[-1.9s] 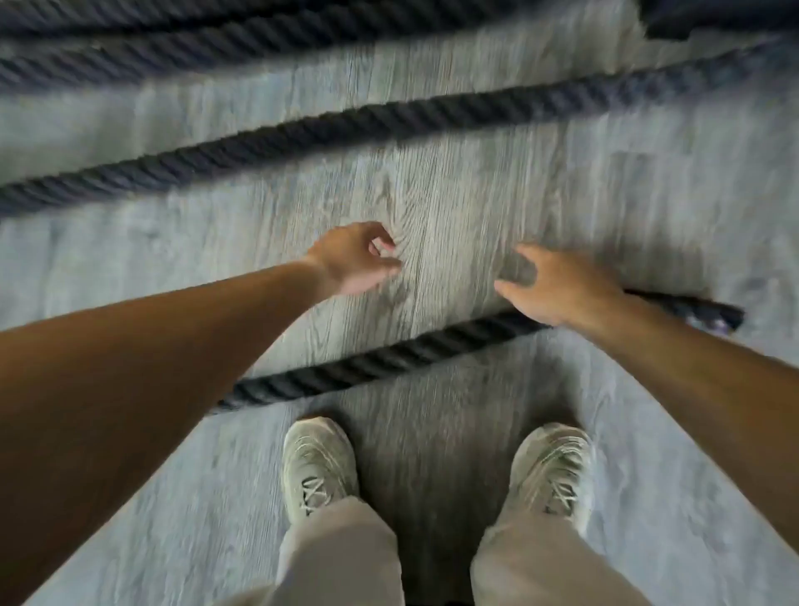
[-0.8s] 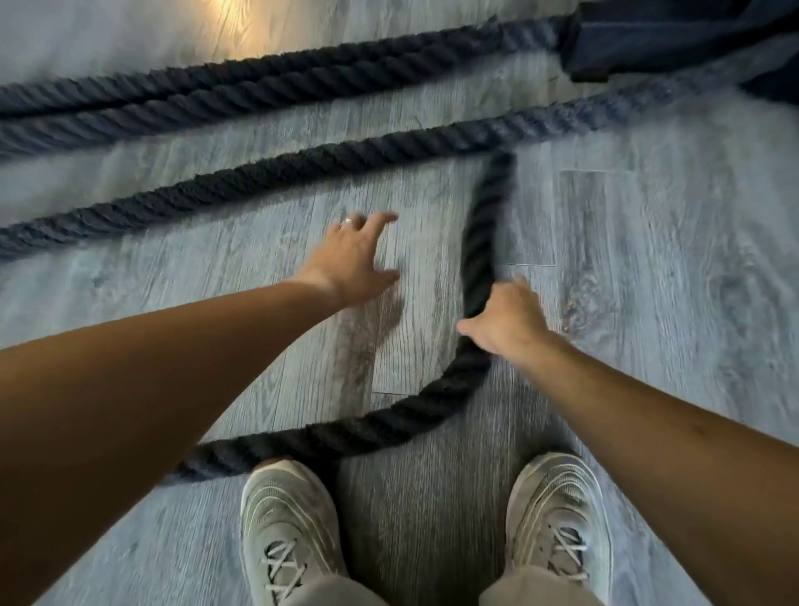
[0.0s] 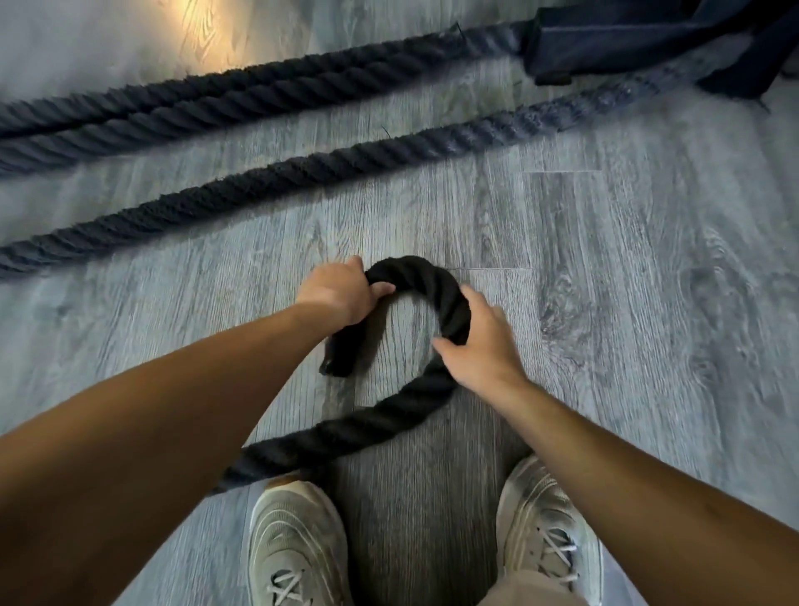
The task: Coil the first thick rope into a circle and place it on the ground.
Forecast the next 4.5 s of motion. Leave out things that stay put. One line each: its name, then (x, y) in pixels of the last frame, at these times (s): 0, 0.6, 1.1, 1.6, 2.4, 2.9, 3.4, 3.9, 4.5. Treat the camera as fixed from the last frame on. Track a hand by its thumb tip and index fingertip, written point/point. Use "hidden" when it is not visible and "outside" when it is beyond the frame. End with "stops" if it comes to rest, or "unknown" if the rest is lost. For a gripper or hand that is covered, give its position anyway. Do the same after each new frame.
thick black rope: (418, 397) (407, 415) (409, 347) (402, 374) (418, 404) (406, 402) (423, 398) (419, 398) (423, 406)
left hand: (391, 284)/(350, 291) (391, 283)/(351, 285) (371, 295)/(347, 291) (381, 319)/(335, 334) (361, 320)/(360, 286) (393, 285)/(394, 237) (385, 323)/(347, 278) (421, 298)/(414, 243) (398, 321)/(331, 279)
right hand: (443, 330)/(463, 278) (409, 373)/(416, 334) (455, 344)/(448, 299) (414, 340)/(506, 305) (428, 339)/(494, 274) (434, 363)/(493, 300) (450, 326)/(458, 250) (454, 359)/(531, 309) (460, 339)/(544, 294)

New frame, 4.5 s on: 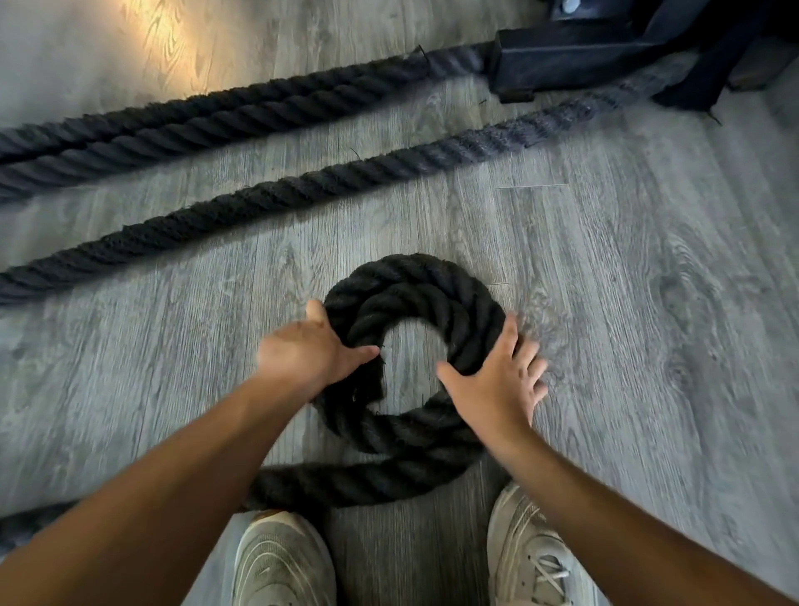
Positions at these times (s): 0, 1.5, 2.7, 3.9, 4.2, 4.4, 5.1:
thick black rope: (406, 431) (396, 418) (384, 408) (380, 407) (376, 399) (384, 406) (381, 397)
left hand: (376, 345)/(306, 306) (361, 351)/(285, 323) (299, 318)/(257, 324) (290, 283)/(280, 264) (275, 330)/(250, 318) (300, 387)/(268, 373) (275, 316)/(259, 299)
right hand: (440, 360)/(520, 310) (429, 308)/(440, 244) (461, 317)/(504, 285) (492, 369)/(524, 341) (484, 292)/(491, 271) (464, 250)/(473, 238) (490, 303)/(502, 288)

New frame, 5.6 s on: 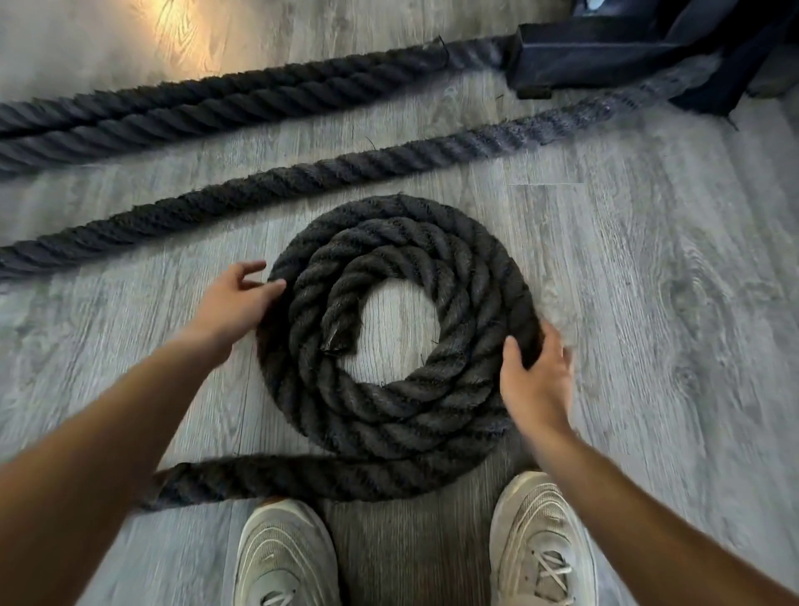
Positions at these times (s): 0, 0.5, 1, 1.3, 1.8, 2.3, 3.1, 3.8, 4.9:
thick black rope: (393, 400) (393, 393) (402, 400) (401, 394) (398, 359) stops
left hand: (284, 281)/(268, 266) (285, 304)/(265, 291) (281, 284)/(264, 269) (285, 270)/(272, 257) (273, 328)/(252, 319) (275, 289)/(256, 284) (279, 263)/(263, 249) (276, 286)/(249, 266) (272, 258)/(258, 237)
right hand: (512, 335)/(541, 315) (508, 288)/(518, 265) (522, 336)/(549, 322) (527, 340)/(551, 326) (522, 275)/(539, 257) (526, 322)/(552, 296) (513, 367)/(553, 347) (531, 328)/(561, 305) (527, 368)/(570, 344)

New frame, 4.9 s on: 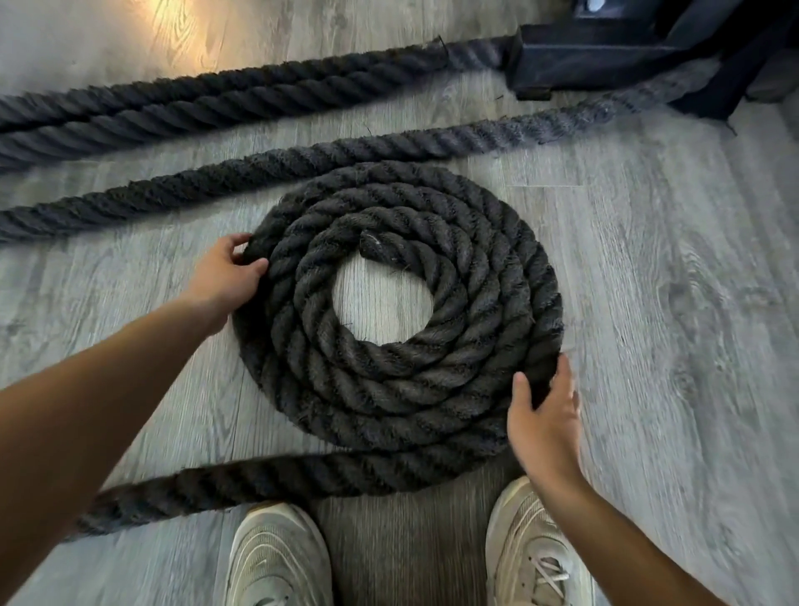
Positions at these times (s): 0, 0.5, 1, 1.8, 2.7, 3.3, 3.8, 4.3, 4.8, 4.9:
thick black rope: (393, 360) (385, 358) (389, 359) (398, 363) (393, 360) (387, 341) (389, 344) (390, 332) (395, 335) (397, 331)
left hand: (268, 257)/(253, 237) (273, 357)/(237, 344) (258, 266)/(240, 246) (257, 272)/(232, 255) (250, 296)/(219, 281) (274, 347)/(254, 343) (245, 271)/(223, 249) (275, 369)/(234, 349) (250, 267)/(230, 244) (251, 273)/(228, 250)
right hand: (524, 371)/(568, 347) (528, 253)/(542, 244) (520, 362)/(562, 339) (529, 355)/(572, 329) (536, 328)/(572, 299) (542, 258)/(553, 269) (531, 363)/(573, 344) (553, 255)/(567, 255) (543, 366)/(579, 355) (549, 350)/(582, 339)

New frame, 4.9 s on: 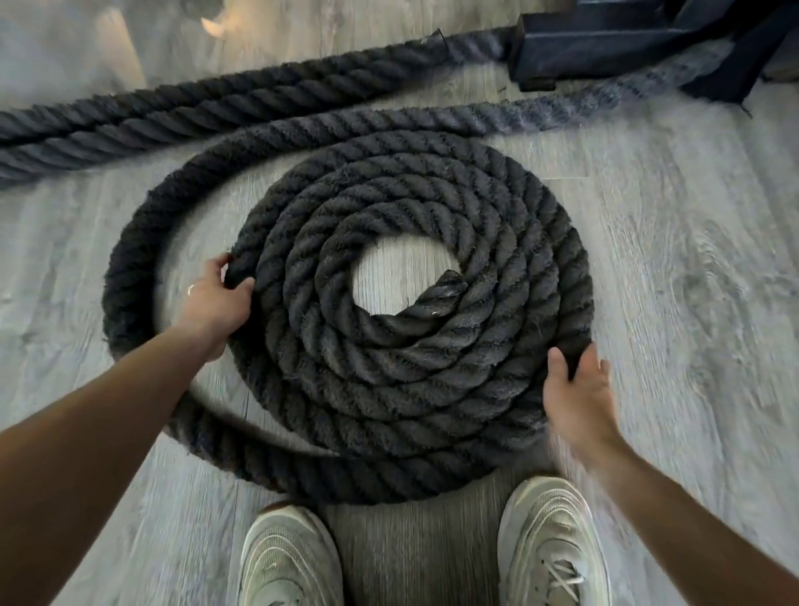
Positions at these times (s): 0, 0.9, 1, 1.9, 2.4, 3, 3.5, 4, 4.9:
thick black rope: (402, 331) (406, 337) (406, 329) (457, 289) (522, 280) (551, 276) (606, 274) (640, 260) (687, 237)
left hand: (254, 276)/(232, 253) (273, 283)/(270, 253) (278, 290)/(267, 260) (297, 270)/(275, 235) (413, 291)/(370, 299) (421, 271)/(398, 243) (477, 345)/(573, 285) (575, 381)/(647, 291) (636, 334)/(682, 275)
right hand: (558, 347)/(592, 335) (573, 359)/(620, 331) (582, 333)/(622, 302) (536, 341)/(571, 309) (692, 299)/(734, 286) (667, 339)/(691, 309) (660, 356)/(709, 330) (740, 334)/(769, 299) outside

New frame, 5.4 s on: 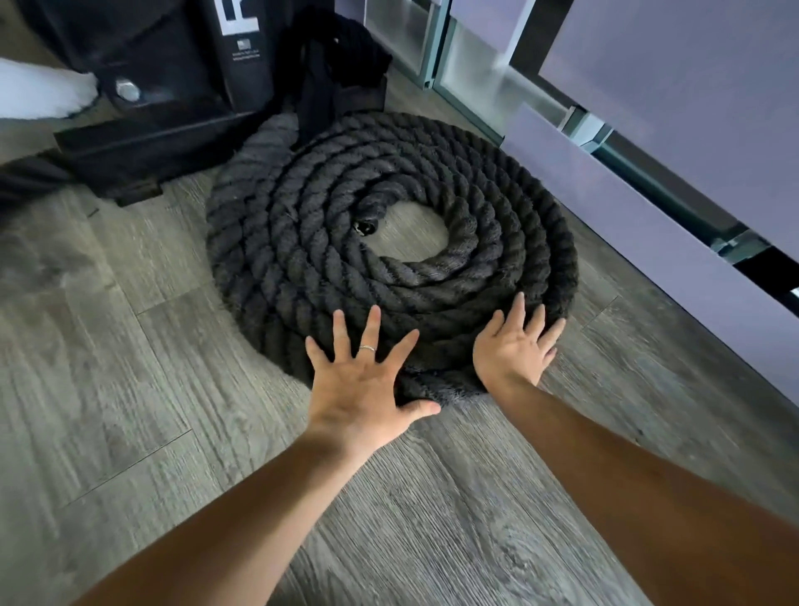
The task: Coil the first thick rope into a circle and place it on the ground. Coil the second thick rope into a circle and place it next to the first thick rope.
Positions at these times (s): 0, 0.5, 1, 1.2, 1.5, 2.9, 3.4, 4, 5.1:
thick black rope: (390, 275) (410, 267) (325, 324) stops
thick black rope: (27, 179) (27, 179) (27, 179) (27, 179) outside outside outside outside outside
left hand: (442, 400)/(417, 326) (390, 383)/(414, 342) outside outside outside outside outside (66, 590)/(51, 505) outside
right hand: (499, 316)/(517, 297) (523, 291)/(537, 274) (33, 351)/(28, 321) outside outside (175, 567)/(50, 570) outside outside (132, 563)/(227, 469)

